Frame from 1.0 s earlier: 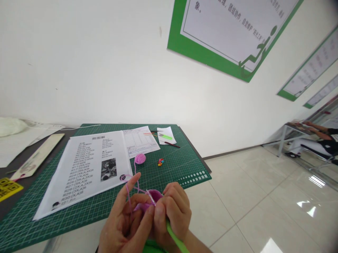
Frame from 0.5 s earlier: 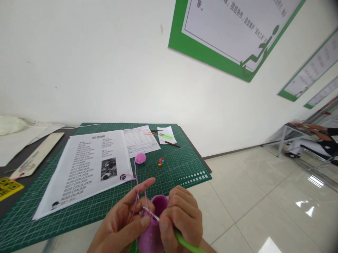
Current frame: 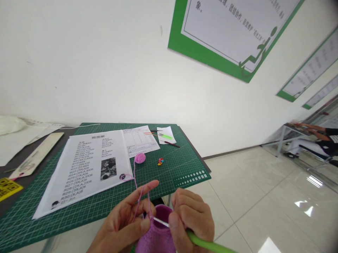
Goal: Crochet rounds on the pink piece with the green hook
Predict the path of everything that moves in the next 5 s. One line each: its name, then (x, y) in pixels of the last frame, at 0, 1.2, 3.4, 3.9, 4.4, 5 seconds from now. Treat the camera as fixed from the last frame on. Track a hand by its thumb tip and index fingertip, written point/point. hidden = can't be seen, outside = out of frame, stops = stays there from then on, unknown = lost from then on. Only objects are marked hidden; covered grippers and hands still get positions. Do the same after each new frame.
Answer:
green-handled crochet hook: (195, 240) (187, 231) (205, 226) (211, 241) (177, 232) (191, 239)
pink crocheted piece: (156, 233) (159, 227) (162, 238) (160, 228) (155, 206) (161, 225)
left hand: (154, 217)/(154, 183) (158, 211)/(151, 178) unknown
right hand: (172, 211)/(189, 236) (169, 219)/(160, 216) (172, 220)/(167, 244) (168, 220)/(181, 243) (171, 210)/(162, 216) (178, 223)/(164, 226)

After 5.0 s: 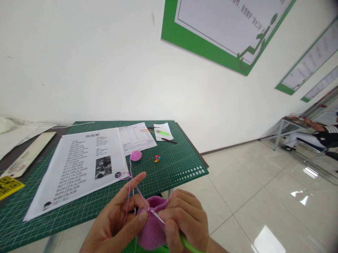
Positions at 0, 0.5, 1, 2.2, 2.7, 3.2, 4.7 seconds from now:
green-handled crochet hook: (183, 239) (198, 219) (188, 219) (189, 235) (202, 217) (184, 230) (194, 231)
pink crocheted piece: (153, 224) (155, 228) (158, 232) (157, 229) (162, 231) (159, 229) (157, 233)
left hand: (148, 208)/(143, 176) (151, 207)/(148, 176) (151, 211)/(149, 179) (154, 213)/(152, 179) (155, 216)/(155, 181) (156, 214)/(154, 180) (151, 212)/(145, 173)
right hand: (169, 223)/(155, 226) (171, 205)/(171, 232) (161, 198)/(166, 220) (168, 205)/(181, 231) (179, 197)/(196, 221) (170, 206)/(173, 226) (174, 205)/(160, 218)

